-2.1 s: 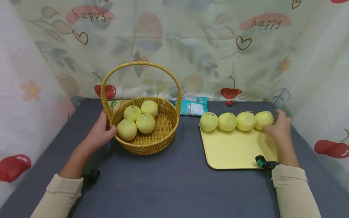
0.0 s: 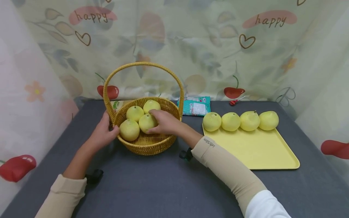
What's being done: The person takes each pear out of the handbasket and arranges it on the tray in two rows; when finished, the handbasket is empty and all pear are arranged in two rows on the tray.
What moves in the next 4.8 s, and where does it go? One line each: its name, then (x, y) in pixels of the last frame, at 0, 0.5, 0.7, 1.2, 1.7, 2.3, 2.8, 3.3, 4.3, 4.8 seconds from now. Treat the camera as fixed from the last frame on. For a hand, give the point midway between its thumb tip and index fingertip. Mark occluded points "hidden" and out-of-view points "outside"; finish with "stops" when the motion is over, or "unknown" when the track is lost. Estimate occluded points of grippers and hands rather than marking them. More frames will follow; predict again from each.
yellow-green pear: (148, 124) (147, 123) (147, 123) (147, 123) (148, 121) (151, 121) (159, 117) (173, 120) (207, 128) (213, 130)
right hand: (149, 121) (147, 121) (148, 121) (148, 120) (148, 118) (151, 118) (159, 115) (173, 118) (205, 126) (212, 128)

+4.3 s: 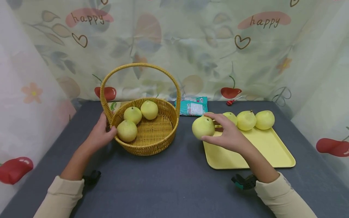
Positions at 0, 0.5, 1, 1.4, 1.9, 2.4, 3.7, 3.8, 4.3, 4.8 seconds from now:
yellow-green pear: (203, 128) (210, 130) (211, 135) stops
right hand: (202, 126) (209, 128) (210, 133) (211, 134) (211, 134) (207, 130) (131, 129) (130, 128) (128, 127) (127, 128)

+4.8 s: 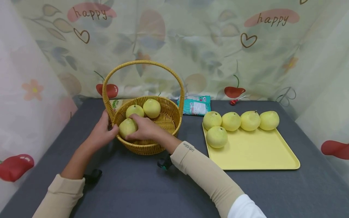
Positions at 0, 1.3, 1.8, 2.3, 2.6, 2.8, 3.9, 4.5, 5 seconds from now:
yellow-green pear: (128, 129) (140, 126) (145, 123) (158, 121) (170, 124) (177, 126) (233, 115) (240, 127) (237, 135)
right hand: (129, 126) (140, 124) (146, 122) (158, 118) (169, 122) (176, 124) (231, 113) (235, 125) (235, 132)

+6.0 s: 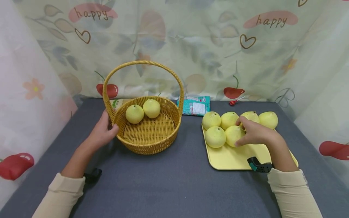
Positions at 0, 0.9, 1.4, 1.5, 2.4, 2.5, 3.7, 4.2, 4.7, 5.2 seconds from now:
right hand: (232, 135) (228, 125) (194, 120) (185, 120) (153, 108) (153, 106) (149, 105) (150, 107) (151, 108) (151, 111)

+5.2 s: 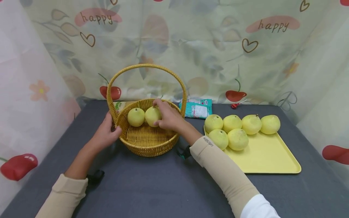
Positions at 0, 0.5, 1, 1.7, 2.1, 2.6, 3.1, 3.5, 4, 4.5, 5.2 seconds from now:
yellow-green pear: (153, 116) (153, 119) (154, 124) (175, 129) (197, 127) (243, 122) (261, 125) (258, 135) (258, 138) stops
right hand: (154, 114) (154, 117) (156, 122) (180, 129) (202, 128) (247, 122) (262, 123) (257, 133) (257, 137) (256, 135) (222, 122)

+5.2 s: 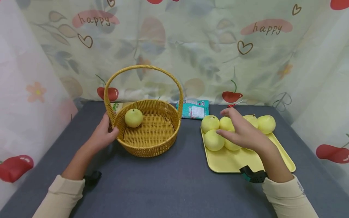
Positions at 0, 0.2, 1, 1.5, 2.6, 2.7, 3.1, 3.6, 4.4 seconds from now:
yellow-green pear: (134, 118) (134, 118) (134, 118) (133, 117) (132, 124) (133, 123) (134, 124) (141, 125) (151, 122)
right hand: (218, 122) (197, 120) (145, 115) (137, 114) (131, 122) (131, 121) (132, 119) (139, 119) (152, 118)

